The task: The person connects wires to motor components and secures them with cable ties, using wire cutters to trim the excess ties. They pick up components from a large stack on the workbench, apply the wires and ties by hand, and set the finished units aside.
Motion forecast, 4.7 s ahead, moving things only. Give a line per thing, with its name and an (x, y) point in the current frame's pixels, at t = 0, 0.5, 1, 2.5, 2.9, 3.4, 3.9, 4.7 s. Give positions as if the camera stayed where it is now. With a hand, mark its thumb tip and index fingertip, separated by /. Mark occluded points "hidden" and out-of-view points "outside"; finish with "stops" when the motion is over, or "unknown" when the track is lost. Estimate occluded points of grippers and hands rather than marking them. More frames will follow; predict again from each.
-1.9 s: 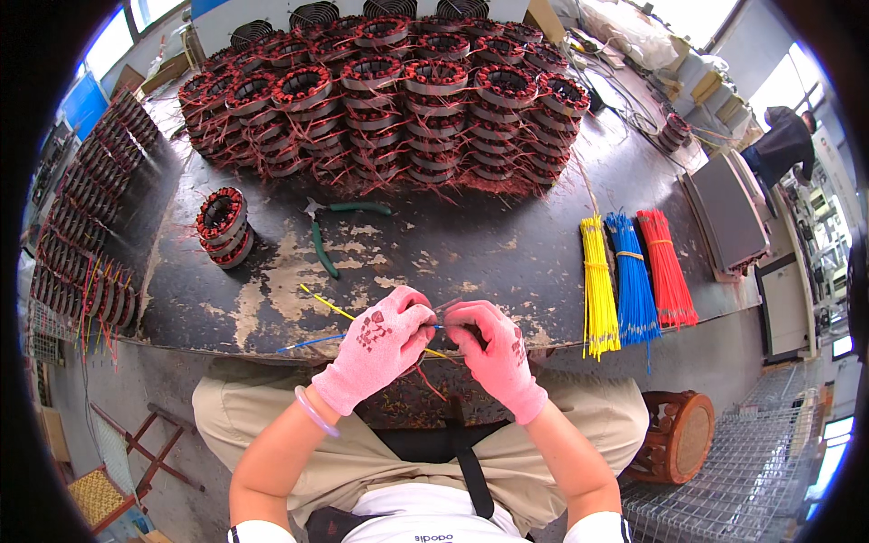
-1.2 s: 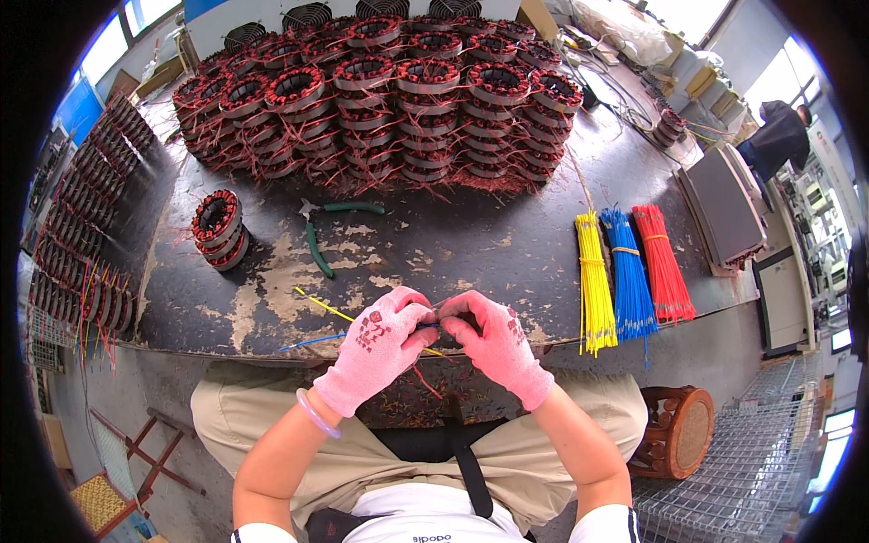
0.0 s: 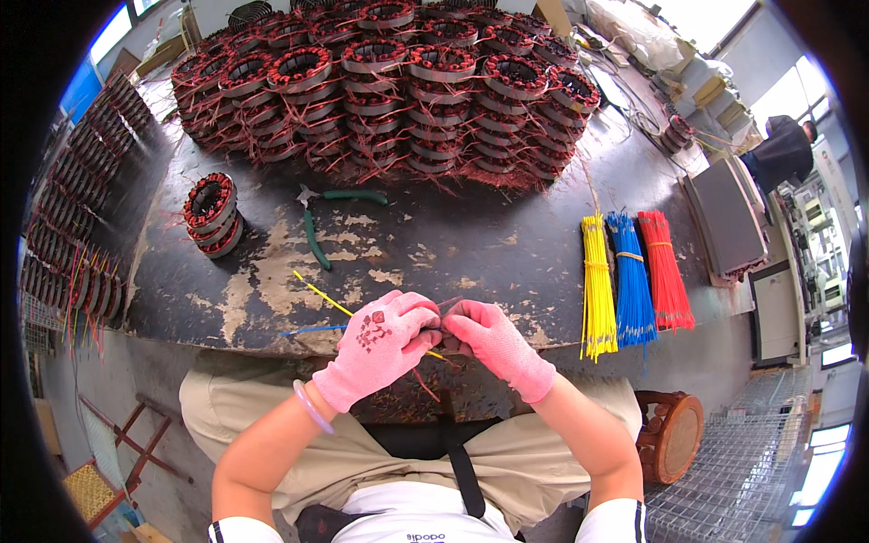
copper-wound stator with coloured leads: (432, 339) (428, 340) (434, 340) (428, 344) (430, 349) (430, 350) (422, 348) (388, 345)
left hand: (433, 338)/(431, 325) (432, 340)/(431, 328) (434, 342)/(432, 329) (432, 345)/(429, 333) (435, 348)/(431, 336) (429, 347)/(430, 336) (429, 345)/(433, 331) (394, 318)/(408, 296)
right hand: (444, 326)/(440, 327) (449, 330)/(440, 344) (446, 332)/(446, 333) (458, 347)/(453, 321) (451, 350)/(452, 350) (448, 348)/(452, 354) (454, 354)/(438, 334) (660, 335)/(651, 347)

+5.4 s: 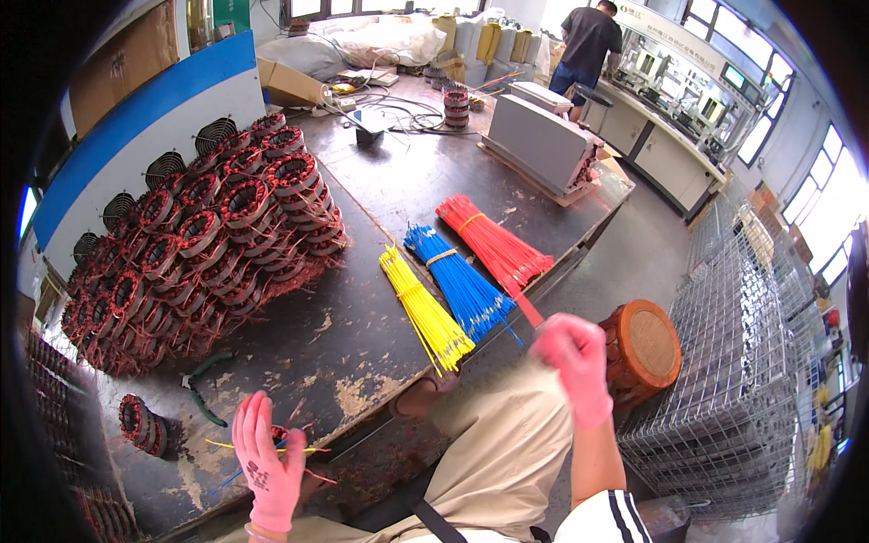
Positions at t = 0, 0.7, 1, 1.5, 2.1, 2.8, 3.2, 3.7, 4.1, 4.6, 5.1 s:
copper-wound stator with coloured leads: (281, 445) (287, 458) (280, 448) (298, 444) (300, 460) (305, 446) stops
blue lead wire: (239, 474) (288, 438) (284, 439) (247, 468) (244, 457) (244, 450) (239, 443) stops
red lead wire: (527, 308) (240, 463) (224, 470) (256, 466) (245, 453) (254, 449) stops
left hand: (293, 429)/(271, 403) (272, 452)/(271, 431) (263, 432)/(252, 408) (285, 419)/(277, 405) (303, 429)/(295, 420) (315, 432)/(307, 423) stops
right hand: (535, 334)/(533, 345) (502, 282)/(529, 270) (443, 341)/(444, 326) (300, 419)/(300, 416) (324, 421)/(314, 411) (315, 413)/(314, 410) (329, 425)/(310, 405) (329, 421)/(322, 412) (327, 417)/(323, 398) (336, 423)/(328, 410) (323, 422)/(319, 408)

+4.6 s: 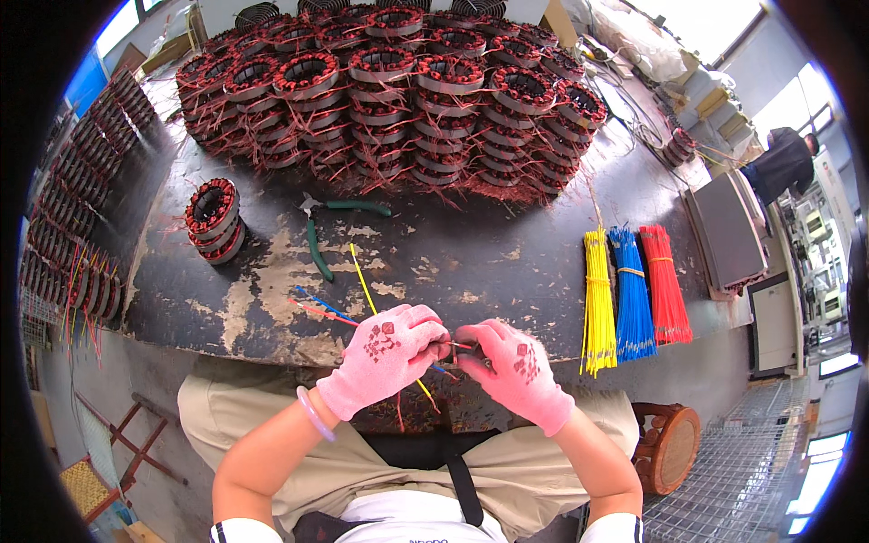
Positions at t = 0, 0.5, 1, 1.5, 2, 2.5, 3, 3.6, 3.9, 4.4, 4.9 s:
copper-wound stator with coloured leads: (421, 357) (423, 358) (421, 358) (400, 357) (406, 358) (405, 358) (401, 360) (369, 351) (374, 347) (296, 338) (301, 334)
blue lead wire: (337, 311) (337, 309) (336, 311) (314, 314) (317, 315) (317, 314) (318, 312) (382, 346) (390, 342) (305, 329) (313, 324)
red lead wire: (350, 322) (352, 323) (349, 322) (326, 325) (330, 325) (331, 322) (332, 322) (346, 344) (283, 338) (303, 320) (301, 322)
green-handled wire cutters: (322, 220) (322, 220) (322, 220) (322, 220) (322, 220) (322, 220) (322, 220) (322, 220) (322, 220) (326, 216) (398, 223)
left hand: (435, 350)/(439, 340) (440, 351)/(439, 340) (433, 351)/(438, 343) (412, 346)/(414, 341) (416, 351)/(415, 343) (421, 348)/(419, 340) (425, 347)/(417, 339) (360, 365)/(377, 307) (374, 388)/(395, 314) (318, 378)/(296, 303) (319, 376)/(297, 300)
right hand: (463, 354)/(464, 338) (455, 347)/(464, 332) (457, 356)/(457, 338) (473, 378)/(494, 371) (435, 349)/(431, 356) (437, 338)/(434, 355) (448, 351)/(432, 330) (443, 346)/(414, 324) (443, 343)/(417, 322) (328, 262)/(366, 198) (416, 233)/(395, 229)

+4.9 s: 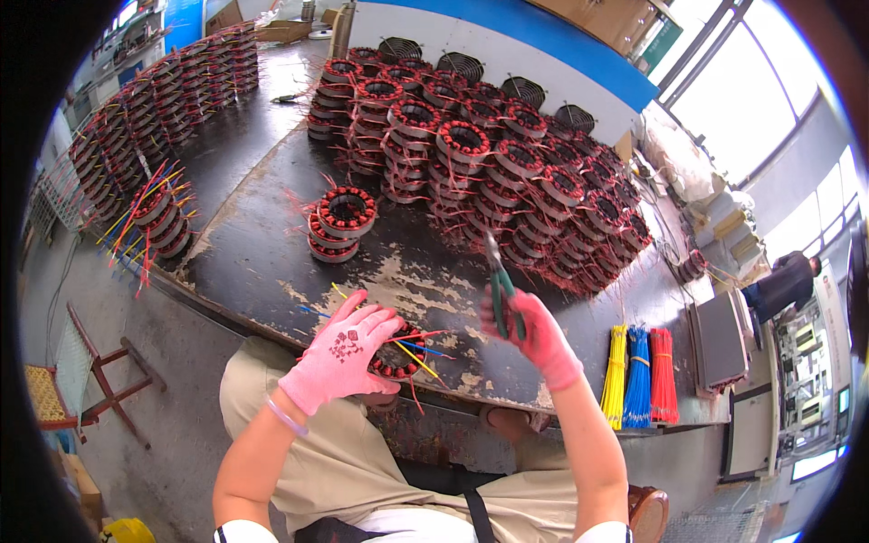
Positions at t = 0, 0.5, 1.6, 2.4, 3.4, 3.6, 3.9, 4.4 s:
copper-wound stator with coloured leads: (392, 349) (433, 347) (439, 354) (440, 348) (435, 346) (430, 344) stops
blue lead wire: (407, 343) (450, 349) (454, 350) (445, 340) (449, 332) (442, 325) stops
red lead wire: (396, 339) (446, 338) (446, 340) (446, 333) (444, 325) (434, 317) stops
green-handled wire cutters: (502, 285) (505, 401) (520, 389) (512, 385) (510, 386) (514, 386) (500, 396) (502, 390)
left hand: (395, 390)/(401, 319) (413, 383)/(453, 324) (429, 389)/(443, 326) (431, 385)/(439, 323) (434, 382)/(440, 312) (439, 375)/(427, 309) stops
right hand: (513, 296)/(489, 289) (505, 407)/(476, 409) (518, 396)/(492, 398) (507, 392)/(489, 394) (506, 390)/(486, 396) (516, 390)/(488, 396) (504, 398)/(474, 408) (505, 389)/(478, 402)

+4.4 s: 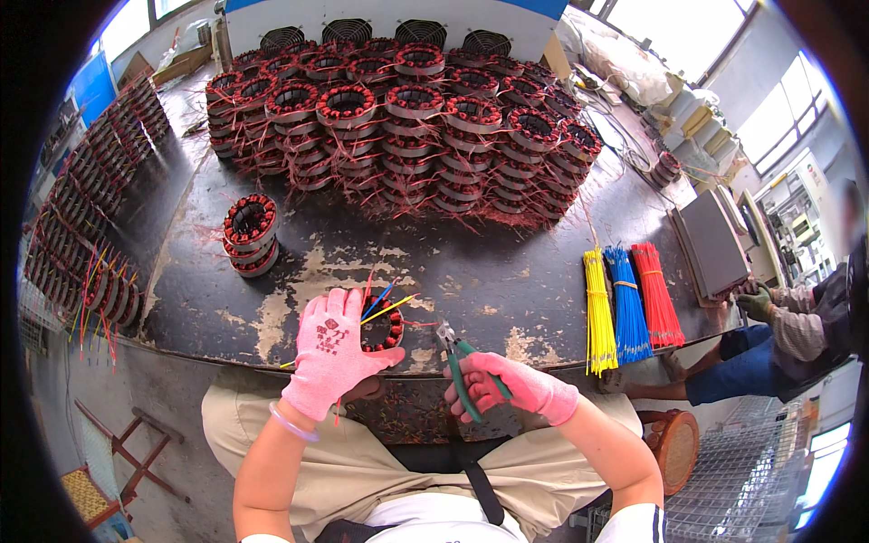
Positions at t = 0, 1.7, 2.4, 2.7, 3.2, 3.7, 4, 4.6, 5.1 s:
copper-wound stator with coloured leads: (372, 326) (289, 327) (295, 327) (284, 327) (71, 311) (74, 288) (84, 270) (88, 273) (98, 264)
blue lead wire: (376, 303) (286, 309) (286, 304) (283, 309) (70, 278) (73, 262) (81, 250) (86, 254) hidden
red lead wire: (367, 295) (282, 297) (286, 290) (197, 288) (63, 284) (67, 272) (74, 258) (77, 262) hidden
green-handled wire cutters: (462, 358) (365, 227) stops
left hand: (396, 354)/(358, 295) (308, 353)/(270, 292) (305, 352)/(273, 287) (304, 355)/(278, 289) (102, 324)/(63, 287) (91, 296)/(64, 269) (102, 277)/(77, 250) (100, 264)/(80, 256) (192, 269)/(166, 235)
right hand: (468, 356)/(447, 374) (454, 287)/(446, 263) (617, 297)/(567, 247) (559, 306)/(520, 257) (459, 341)/(458, 302) (438, 343)/(440, 300) (431, 339)/(436, 283) (438, 335)/(438, 292) (500, 296)/(483, 253)

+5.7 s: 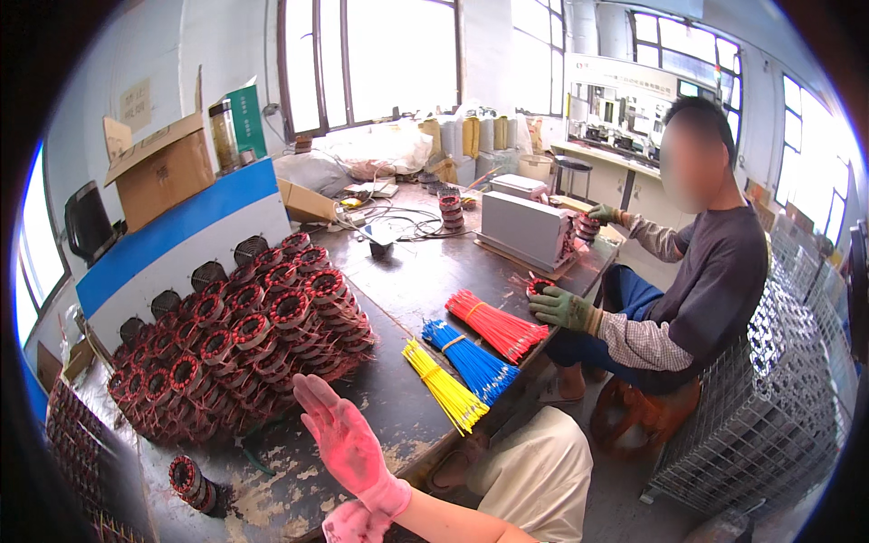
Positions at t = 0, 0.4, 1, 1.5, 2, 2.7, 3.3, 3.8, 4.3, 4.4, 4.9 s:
copper-wound stator ring: (185, 476) (185, 476) (180, 473) (178, 475) (177, 470) (327, 483) (327, 483) (326, 484) (322, 475) stops
yellow lead wire: hidden hidden hidden hidden hidden hidden (445, 405) (436, 423) (318, 509) (304, 506) (310, 489)
left hand: (384, 516)/(382, 513) (391, 526)/(392, 524) (188, 480)/(169, 466) (185, 485)/(171, 472) (183, 488)/(170, 472) (351, 517)/(329, 492) (349, 517)/(334, 493) (342, 514)/(330, 495) (351, 507)/(354, 494) (329, 500)/(330, 481) (332, 476)/(332, 457)
right hand: (345, 399)/(310, 373) (370, 392)/(317, 373) (341, 449)/(338, 417) (445, 360)/(475, 338) (363, 444)/(363, 416) (371, 441)/(370, 416) (465, 429)/(457, 452) (453, 469)/(440, 488) (417, 520)/(417, 535) (448, 501)/(446, 513) (457, 453)/(460, 466)

